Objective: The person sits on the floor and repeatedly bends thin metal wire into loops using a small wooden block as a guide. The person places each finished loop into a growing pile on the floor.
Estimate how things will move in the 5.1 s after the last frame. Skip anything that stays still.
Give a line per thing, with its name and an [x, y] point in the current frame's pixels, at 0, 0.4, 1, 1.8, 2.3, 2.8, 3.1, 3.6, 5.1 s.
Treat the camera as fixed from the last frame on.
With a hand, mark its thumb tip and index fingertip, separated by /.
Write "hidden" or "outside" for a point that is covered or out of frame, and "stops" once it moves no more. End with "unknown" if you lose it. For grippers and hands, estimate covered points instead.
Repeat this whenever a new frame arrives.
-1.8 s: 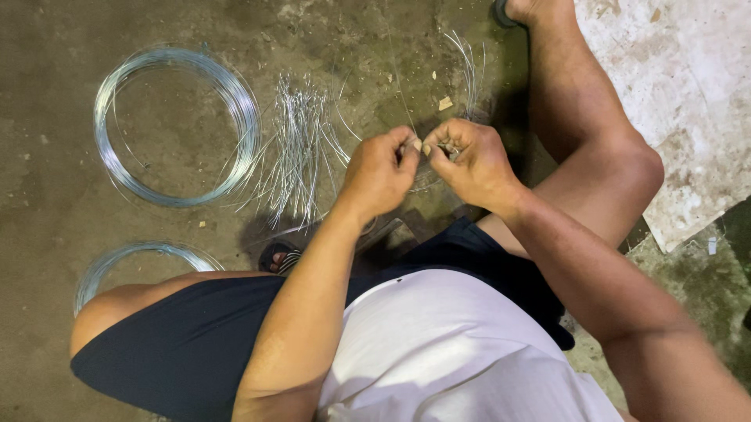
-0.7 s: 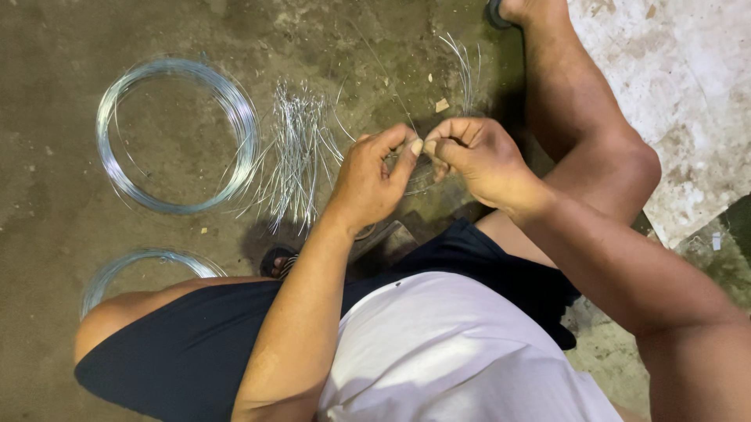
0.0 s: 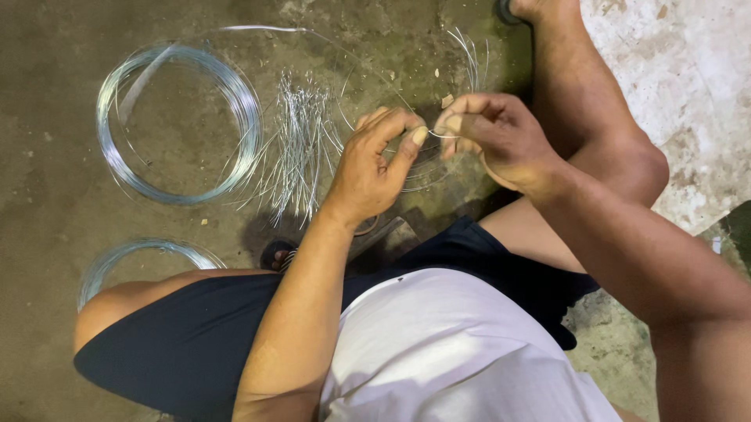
thin metal wire strand: [422, 127] [426, 127] [428, 131] [432, 115] [463, 123] [516, 77] [496, 86] [400, 101] [297, 148]
left hand: [421, 137]/[418, 132] [425, 141]/[422, 133] [421, 143]/[417, 136] [423, 130]/[420, 124] [445, 137]/[452, 128] [395, 140]/[404, 131] [359, 115]/[359, 101] [395, 103]/[398, 88] [292, 147]/[287, 135]
right hand: [450, 122]/[438, 128] [439, 133]/[435, 139] [443, 144]/[451, 136] [450, 101]/[449, 82] [505, 72]/[495, 63] outside [604, 18]/[607, 3] [410, 94]/[414, 75] [421, 155]/[419, 148]

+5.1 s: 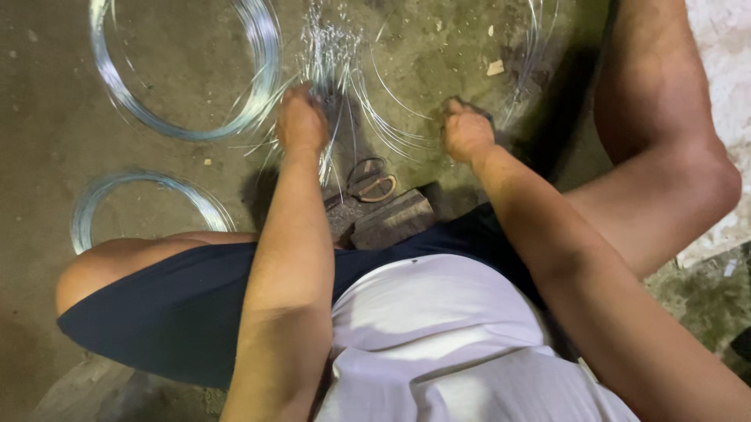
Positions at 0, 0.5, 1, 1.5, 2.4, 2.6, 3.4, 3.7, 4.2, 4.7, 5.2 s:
thin metal wire strand: hidden [453, 100] [427, 145] [456, 152] [444, 32] [468, 39] [398, 107] [403, 98] [398, 90] [418, 103] [428, 86]
small metal twisting tool: hidden hidden hidden hidden hidden hidden hidden hidden [514, 140] [531, 155] [524, 138]
left hand: [314, 97]/[310, 83] [394, 98]/[392, 95] [308, 38]/[313, 25] [362, 43]/[372, 33] [434, 57]/[441, 42] [448, 65]/[452, 46] [391, 23]/[405, 20] [374, 16]/[391, 16] outside outside outside
right hand: [446, 134]/[446, 126] [462, 104]/[465, 98] [463, 140]/[470, 138] [536, 89]/[547, 60] [470, 83]/[481, 55] [472, 44]/[488, 19] [407, 129]/[409, 113] [416, 122]/[411, 116] [479, 135]/[489, 128] [501, 148]/[514, 144] [496, 136]/[497, 137]

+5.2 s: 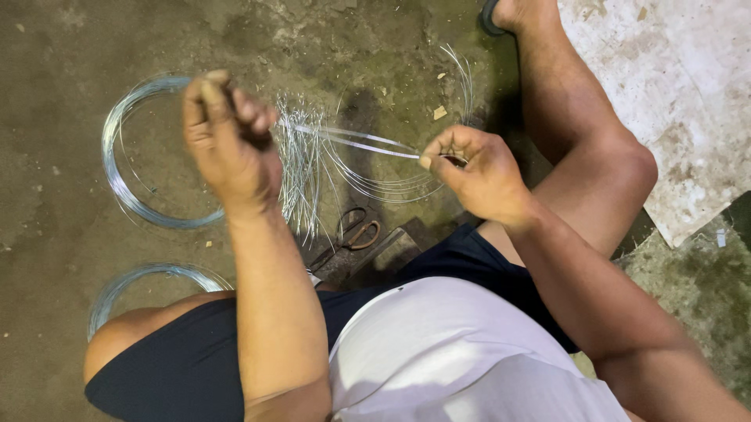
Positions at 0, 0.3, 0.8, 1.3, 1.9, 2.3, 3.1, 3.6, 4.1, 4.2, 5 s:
thin metal wire strand: [352, 138] [383, 106] [410, 145] [407, 145] [412, 147] [415, 136] [422, 145] [416, 132] [417, 143] [420, 146] [444, 96]
small metal twisting tool: [451, 158] [447, 141] hidden hidden hidden hidden [447, 140] [446, 145] [445, 150] [447, 146] [514, 41]
left hand: [211, 86]/[228, 80] [381, 122]/[374, 116] [407, 147]/[410, 140] [403, 141]/[405, 137] [410, 145]/[409, 157] [409, 146]/[408, 141] [412, 150]/[410, 145] [416, 153]/[412, 149] [413, 155]/[410, 138] [414, 155]/[414, 137] [371, 164]/[383, 146]
right hand: [427, 162]/[429, 163] [424, 138]/[427, 139] [415, 153]/[418, 155] [420, 147]/[416, 150] [424, 157]/[430, 157] [432, 140]/[427, 147] [433, 146]/[426, 151] [430, 150]/[427, 154] [431, 155]/[431, 145] [433, 153]/[433, 144] [529, 9]/[521, 19]

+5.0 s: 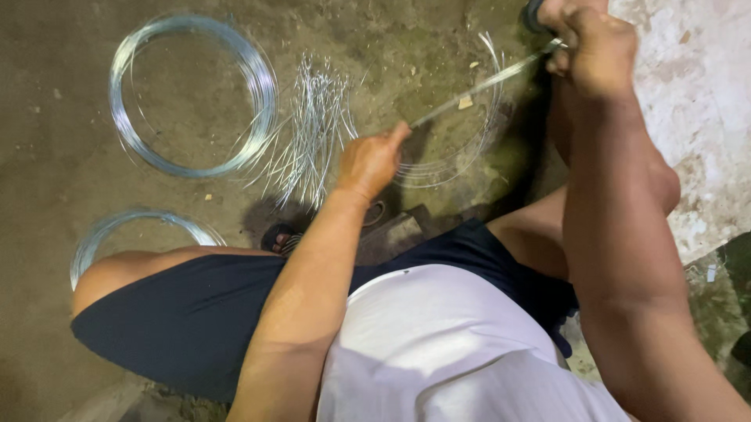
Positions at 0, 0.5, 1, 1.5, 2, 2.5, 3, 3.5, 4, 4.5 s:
thin metal wire strand: [475, 90] [303, 155] hidden hidden hidden hidden hidden hidden hidden hidden
thin metal wire strand: hidden hidden hidden [427, 174] [408, 175] [437, 163] [408, 118] [402, 89] [411, 89] [376, 148]
left hand: [389, 148]/[404, 132] [292, 169]/[290, 160] [308, 180]/[300, 169] [360, 183]/[353, 169] [329, 126]/[334, 119] [317, 109]/[314, 93] [372, 95]/[377, 84] [396, 102]/[398, 94] [402, 105]/[403, 100] [366, 88]/[375, 82]
right hand: [576, 15]/[566, 24] [420, 181]/[416, 169] [419, 177]/[412, 164] [434, 174]/[433, 169] [423, 181]/[422, 177] [492, 119]/[502, 106] [449, 159]/[435, 138] [412, 179]/[402, 169] [425, 98]/[427, 79] [383, 169]/[383, 158]

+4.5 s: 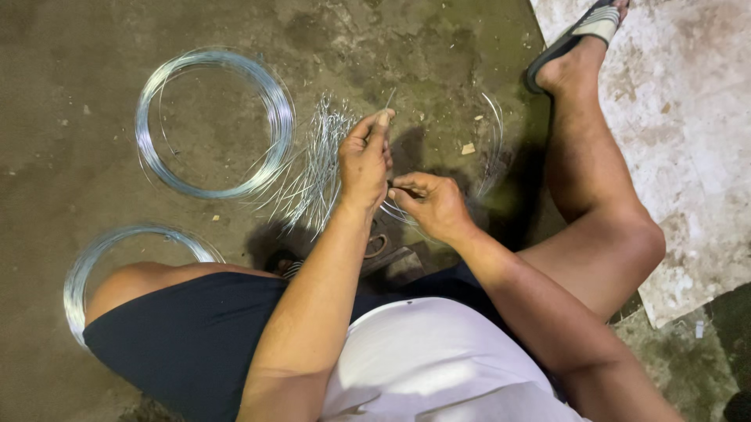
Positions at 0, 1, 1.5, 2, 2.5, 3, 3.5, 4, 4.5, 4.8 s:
thin metal wire strand: [388, 176] [389, 162] [424, 150] [446, 169] [441, 169] [433, 165] [445, 175] [457, 166] stops
small metal twisting tool: hidden [481, 194] [480, 178] hidden hidden hidden hidden hidden hidden hidden
left hand: [385, 121]/[392, 115] [270, 91]/[283, 85] [330, 90]/[325, 75] [448, 171]/[445, 159] [435, 167]/[437, 163] [433, 171]/[436, 169] [440, 173]/[437, 184] [455, 176]/[454, 173] [455, 176]/[455, 183] [456, 175]/[457, 167]
right hand: [393, 196]/[393, 185] [453, 191]/[460, 184] [459, 172]/[459, 173] [450, 175]/[450, 175] [451, 174]/[442, 174] [446, 174]/[441, 177] [456, 192]/[463, 188] [462, 177]/[459, 180] [467, 189]/[481, 188] [471, 172]/[466, 178]

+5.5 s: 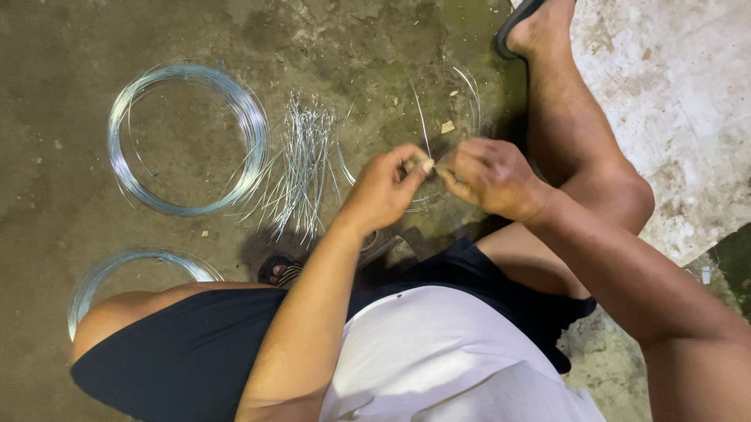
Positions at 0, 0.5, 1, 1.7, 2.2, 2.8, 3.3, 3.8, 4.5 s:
thin metal wire strand: [431, 157] [441, 153] [446, 117] [301, 183] hidden hidden hidden hidden hidden
thin metal wire strand: hidden hidden hidden hidden [424, 192] [433, 186] [425, 191] [411, 203] [430, 215]
left hand: [427, 171]/[426, 175] [424, 161]/[423, 154] [388, 173]/[396, 160] [297, 196]/[283, 191] [327, 177]/[313, 165] [359, 187]/[351, 173] [373, 178]/[362, 172] [299, 126]/[298, 117] [342, 115]/[346, 98]
right hand: [445, 174]/[453, 170] [463, 143]/[467, 152] [535, 42]/[522, 49] [422, 191]/[420, 188] [429, 190]/[424, 184] [440, 175]/[439, 174] [433, 175]/[432, 165] [435, 183]/[432, 174] [468, 154]/[461, 132]

